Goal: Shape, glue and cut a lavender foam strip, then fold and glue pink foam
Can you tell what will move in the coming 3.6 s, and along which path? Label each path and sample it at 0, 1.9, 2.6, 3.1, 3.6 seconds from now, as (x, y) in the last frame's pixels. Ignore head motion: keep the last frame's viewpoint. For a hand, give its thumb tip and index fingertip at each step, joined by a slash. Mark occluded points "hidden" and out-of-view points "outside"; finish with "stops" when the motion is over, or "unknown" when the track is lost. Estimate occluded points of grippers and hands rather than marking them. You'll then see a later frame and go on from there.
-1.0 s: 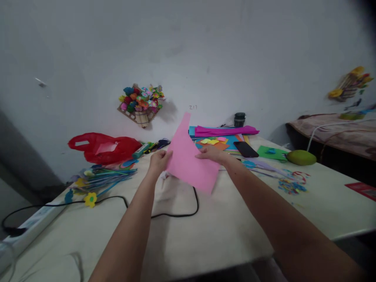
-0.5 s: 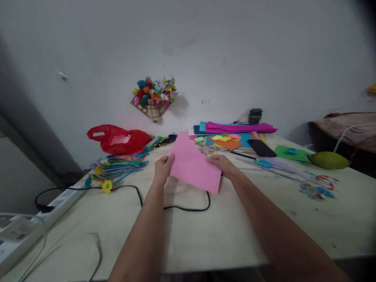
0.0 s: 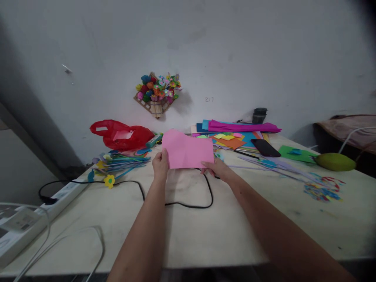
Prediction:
pink foam sheet: (187, 152) (149, 148) (153, 149) (157, 148) (156, 148)
black-handled scissors: hidden (214, 169) (207, 165) (228, 150) (232, 156)
right hand: (202, 162)/(203, 169) (216, 156)/(214, 155) (213, 169)/(208, 166) (233, 156)/(229, 150) (239, 158)/(237, 157)

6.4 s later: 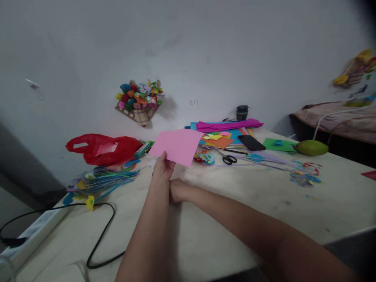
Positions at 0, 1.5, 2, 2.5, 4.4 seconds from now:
pink foam sheet: (177, 146) (187, 169) (184, 171) (183, 165) (188, 172)
left hand: (166, 152)/(167, 149) (167, 170)/(166, 168) unknown
right hand: (161, 194)/(162, 191) (204, 167)/(203, 169) (200, 170)/(199, 173) (193, 171)/(188, 164) (202, 165)/(200, 159)

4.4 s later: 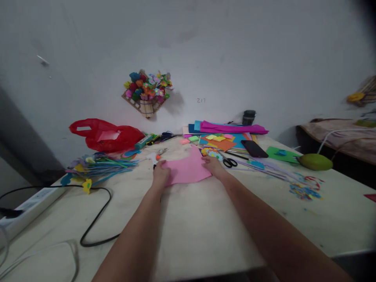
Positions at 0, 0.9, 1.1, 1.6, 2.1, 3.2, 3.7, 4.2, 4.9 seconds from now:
pink foam sheet: (188, 169) (183, 174) (182, 175) (180, 180) (188, 175) (186, 178) stops
white glue gun with black cord: (155, 157) (154, 159) (152, 158) (143, 159) (148, 155) stops
left hand: (169, 171)/(166, 162) (154, 165)/(156, 162) (153, 164)/(155, 161) (140, 166)/(144, 163) (192, 173)/(185, 165) (121, 177)/(117, 186) (100, 183)/(99, 188) (82, 184)/(79, 187) (86, 185)/(88, 185)
right hand: (202, 164)/(200, 158) (200, 164)/(194, 159) (198, 166)/(193, 160) (196, 170)/(191, 165) (198, 170)/(195, 166) (199, 168)/(199, 161) (116, 197)/(119, 191) (99, 206)/(97, 205) (74, 216)/(75, 214)

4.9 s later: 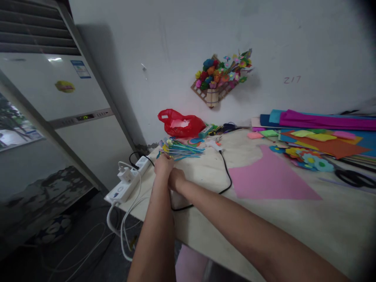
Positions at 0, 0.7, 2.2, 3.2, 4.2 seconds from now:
pink foam sheet: (271, 178) (271, 178) (286, 172) (276, 176) (272, 175)
left hand: (171, 158)/(171, 159) (172, 158)/(167, 161) (222, 181)/(224, 182) (263, 171)/(257, 174) (248, 167)/(237, 162)
right hand: (165, 178)/(165, 177) (229, 157)/(227, 158) (247, 173)/(242, 171) (297, 192)/(279, 178) (303, 188)/(292, 180)

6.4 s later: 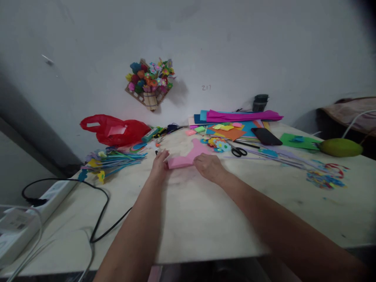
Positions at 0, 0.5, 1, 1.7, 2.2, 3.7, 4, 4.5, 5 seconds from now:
left hand: (167, 150)/(169, 152) (174, 164)/(173, 157) (168, 161)/(170, 159) (196, 168)/(190, 164) (194, 168)/(190, 168) stops
right hand: (198, 163)/(195, 166) (193, 168)/(191, 169) (202, 162)/(202, 164) (202, 164)/(201, 164) (202, 164)/(201, 164) (202, 167)/(204, 165) stops

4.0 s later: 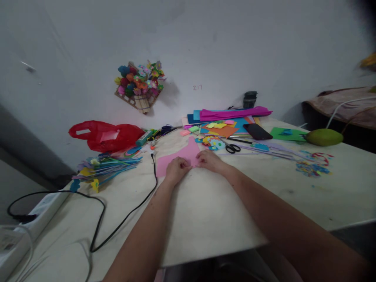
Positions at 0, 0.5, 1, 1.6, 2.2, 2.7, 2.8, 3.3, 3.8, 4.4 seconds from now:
left hand: (191, 167)/(187, 167) (191, 167)/(187, 167) (190, 167)/(186, 168) (190, 165)/(186, 156) stops
right hand: (196, 166)/(199, 165) (196, 165)/(200, 166) (194, 165)/(200, 165) (193, 166)/(200, 165) (202, 165)/(204, 165) (202, 164)/(207, 163) (202, 163)/(207, 162) (203, 163)/(208, 159) (201, 161)/(201, 159) (192, 164)/(195, 152)

